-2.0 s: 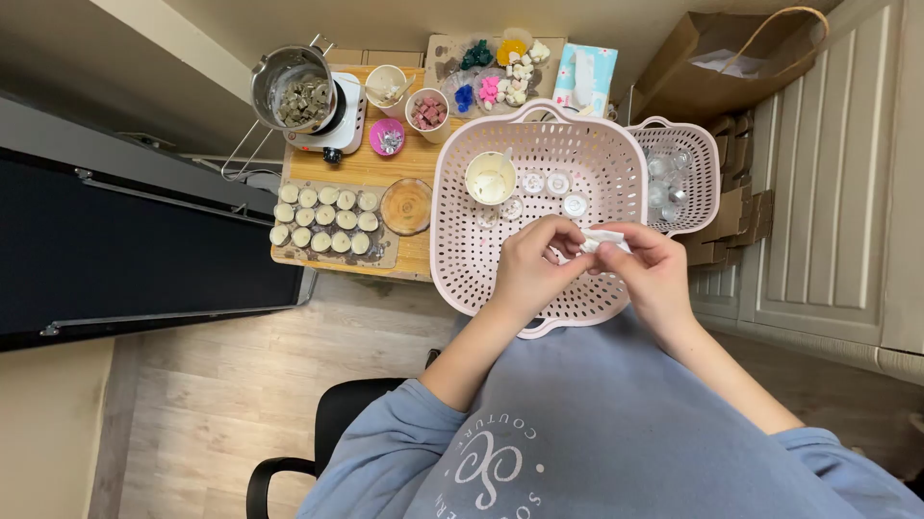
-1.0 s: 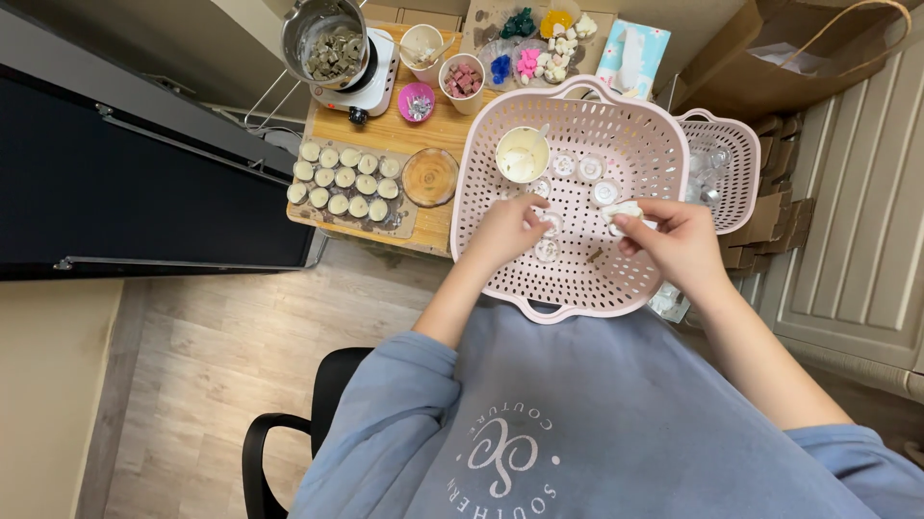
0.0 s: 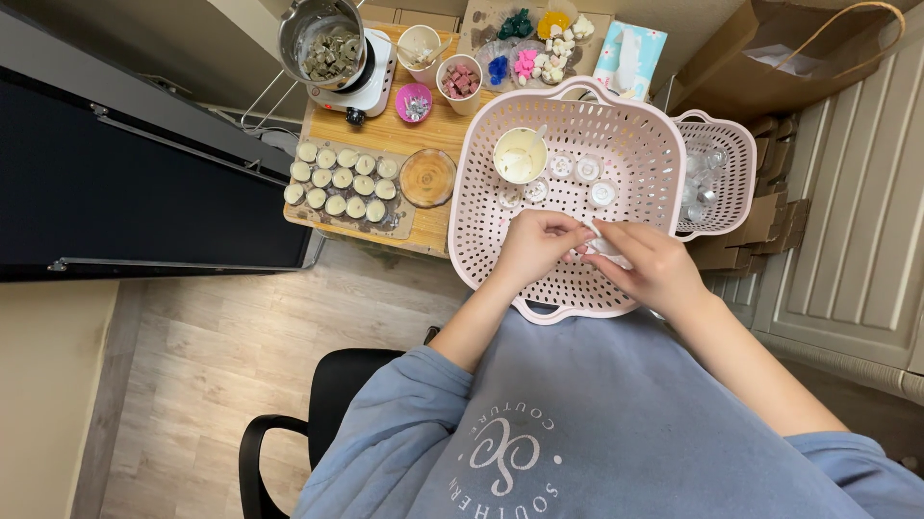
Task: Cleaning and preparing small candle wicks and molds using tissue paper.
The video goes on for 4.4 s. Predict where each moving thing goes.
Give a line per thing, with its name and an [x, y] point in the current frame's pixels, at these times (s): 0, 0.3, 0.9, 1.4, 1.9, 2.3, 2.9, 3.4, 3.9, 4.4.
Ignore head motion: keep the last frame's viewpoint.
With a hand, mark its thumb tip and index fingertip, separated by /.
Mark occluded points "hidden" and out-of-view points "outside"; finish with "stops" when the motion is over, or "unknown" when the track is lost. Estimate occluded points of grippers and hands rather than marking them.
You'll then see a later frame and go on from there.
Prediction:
white tissue: [601, 242] [598, 228] [629, 209] [607, 210] [576, 231] [592, 223] [602, 236] [632, 205] [614, 231] [580, 208]
clear plastic tealight mold: hidden hidden [550, 223] [571, 220] hidden hidden hidden [577, 211] [557, 200] [576, 214]
left hand: [590, 234]/[591, 234] [583, 230]/[585, 234] [537, 235]/[551, 213] [591, 236]/[595, 197] [583, 233]/[590, 209] [578, 229]/[583, 215] [585, 235]/[587, 222] [584, 214]/[583, 198] [584, 216]/[582, 178] [594, 230]/[586, 210]
right hand: [593, 259]/[597, 223] [606, 239]/[603, 222] [626, 218]/[620, 204] [604, 222]/[603, 200] [579, 243]/[571, 224] [610, 236]/[596, 209] [597, 242]/[594, 244] [648, 200]/[634, 205] [615, 239]/[615, 229] [594, 228]/[583, 205]

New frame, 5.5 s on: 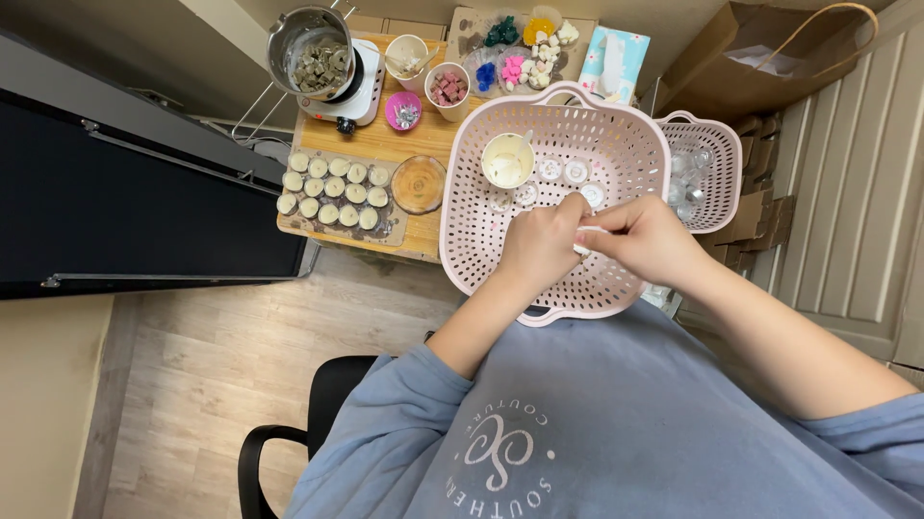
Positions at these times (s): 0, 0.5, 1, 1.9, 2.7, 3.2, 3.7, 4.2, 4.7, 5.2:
white tissue: [588, 238] [627, 226] [615, 220] [578, 218] [617, 213] [663, 217] [665, 219] [660, 215] [652, 220] [614, 214]
clear plastic tealight mold: hidden [563, 204] [570, 206] [567, 215] [580, 219] [597, 187] stops
clear plastic tealight mold: [524, 193] [524, 193] [524, 193] [524, 193] [524, 193] [524, 193] [524, 193] [524, 193] [554, 221] [577, 217]
left hand: [575, 237]/[577, 217] [579, 229]/[568, 187] [587, 223]/[582, 186] [586, 211]/[575, 197] [585, 236]/[577, 209] [601, 204]/[594, 169] [600, 207]/[592, 160] [533, 231]/[512, 188] [541, 230]/[538, 215] [599, 238]/[584, 204]
right hand: [582, 238]/[576, 236] [626, 223]/[621, 216] [615, 226]/[621, 212] [590, 212]/[589, 225] [630, 207]/[618, 209] [679, 209]/[674, 226] [679, 211]/[672, 225] [673, 208]/[663, 217] [665, 213]/[655, 219] [624, 209]/[608, 201]

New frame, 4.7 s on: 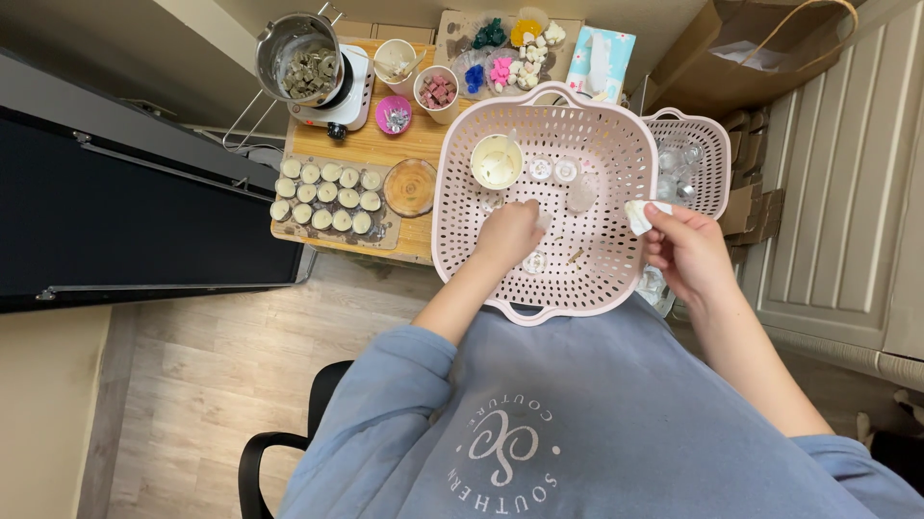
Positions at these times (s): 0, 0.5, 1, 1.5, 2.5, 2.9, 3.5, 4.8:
white tissue: [640, 216] [600, 211] [592, 222] [574, 214] [572, 219] [571, 220] [568, 214] hidden
clear plastic tealight mold: [540, 219] [559, 216] [562, 220] hidden hidden hidden hidden hidden
left hand: [531, 227]/[528, 213] [584, 236]/[569, 202] [583, 242]/[582, 197] [571, 220]/[571, 202] [569, 236]/[563, 228] [564, 228]/[558, 220] [567, 222]/[558, 218] [570, 222]/[567, 217]
right hand: [652, 208]/[642, 215] [609, 206]/[594, 198] [595, 231]/[593, 209] [566, 223]/[565, 205] [575, 240]/[582, 238] [565, 225]/[558, 215] [562, 215]/[553, 210] [583, 227]/[585, 221]

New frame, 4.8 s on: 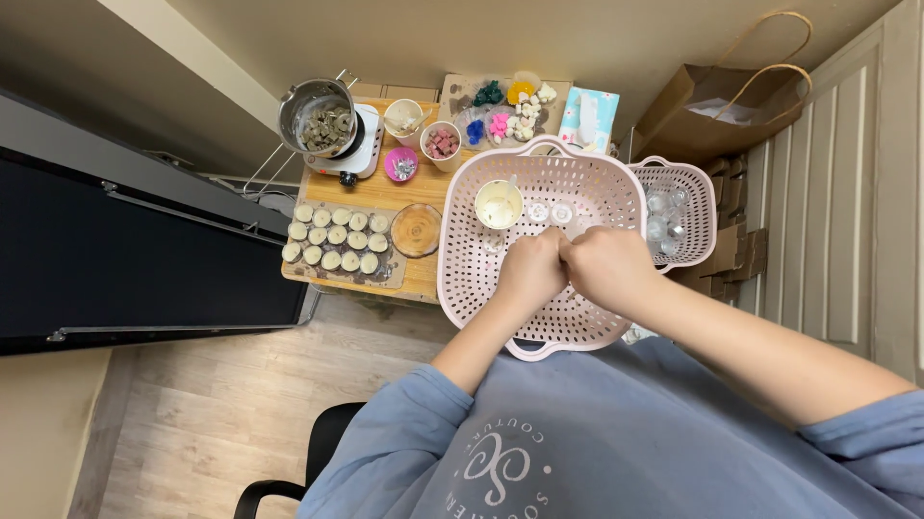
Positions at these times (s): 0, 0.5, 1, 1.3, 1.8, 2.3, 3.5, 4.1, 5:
white tissue: hidden [576, 251] [637, 211] [608, 242] [610, 219] [621, 222] hidden [572, 247] [584, 234]
left hand: [564, 258]/[561, 254] [572, 243]/[569, 231] [578, 253]/[583, 214] [593, 270]/[594, 218] [572, 249]/[586, 217] [600, 262]/[578, 218] [577, 263]/[571, 243] [575, 236]/[563, 221] [561, 226]/[565, 224]
right hand: [575, 263]/[577, 258] [575, 258]/[571, 256] [631, 212]/[627, 206] [602, 252]/[602, 233] [611, 228]/[613, 208] [625, 218]/[622, 207] [576, 260]/[569, 246] [581, 238]/[572, 242] [592, 241]/[597, 228]

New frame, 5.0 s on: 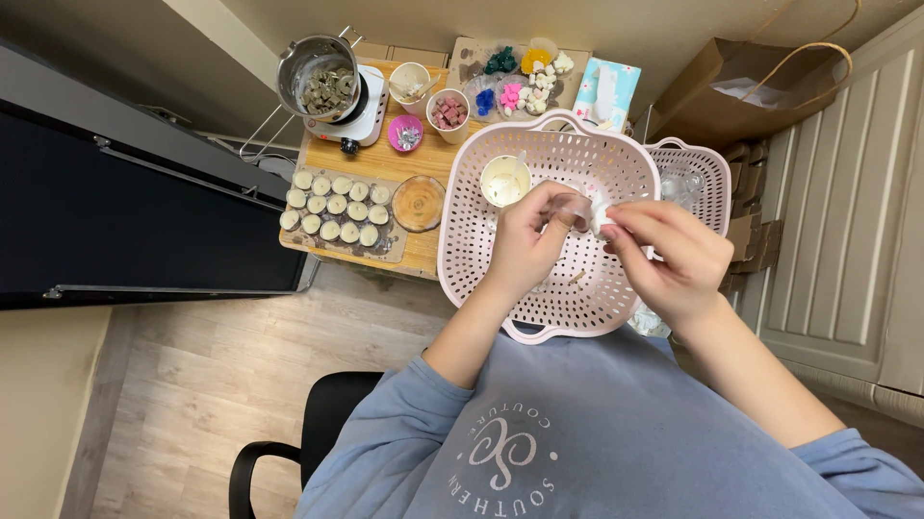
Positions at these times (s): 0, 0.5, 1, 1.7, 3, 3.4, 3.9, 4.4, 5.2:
white tissue: [601, 216] [600, 221] [590, 217] [592, 203] [584, 212] [621, 214] [600, 213] [586, 254] [675, 232]
clear plastic tealight mold: [573, 211] [583, 224] [582, 216] [581, 214] [580, 207] [587, 204] [598, 210] [576, 209] [577, 187]
left hand: [576, 206]/[580, 205] [583, 221]/[577, 217] [574, 222]/[568, 221] [579, 217]/[585, 204] [571, 198]/[585, 209] [593, 220]/[589, 171] [600, 232]/[608, 180] [583, 219]/[580, 185] [590, 197]/[577, 170]
right hand: [609, 224]/[615, 210] [611, 214]/[605, 206] [601, 229]/[598, 220] [608, 213]/[606, 205] [587, 231]/[586, 223] [646, 207]/[630, 200] [608, 225]/[620, 213] [591, 237]/[582, 254] [691, 216]/[676, 234]

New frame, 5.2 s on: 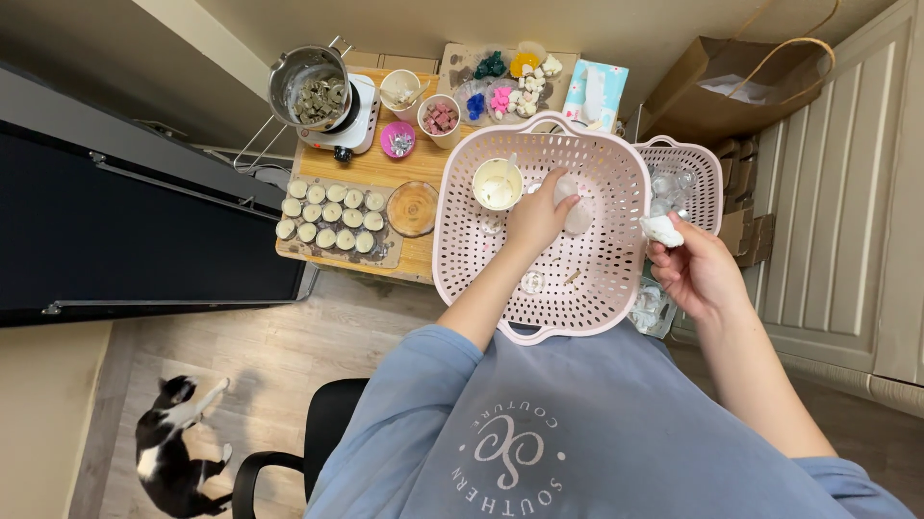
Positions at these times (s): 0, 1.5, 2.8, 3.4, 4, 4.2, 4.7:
white tissue: [661, 231] [610, 234] [571, 243] [561, 234] [567, 234] [566, 247] hidden
clear plastic tealight mold: [491, 223] [550, 230] [564, 247] [557, 244] hidden hidden hidden
left hand: [578, 199]/[564, 172] [552, 253]/[557, 210] [584, 260]/[580, 235] [572, 238]/[569, 221] [567, 238]/[567, 224] [573, 243]/[570, 231] [570, 266]/[569, 257]
right hand: [676, 214]/[662, 233] [626, 235]/[615, 223] [604, 261]/[574, 234] [558, 234]/[555, 221] [564, 240]/[560, 228] [567, 253]/[559, 238] [595, 267]/[573, 248]

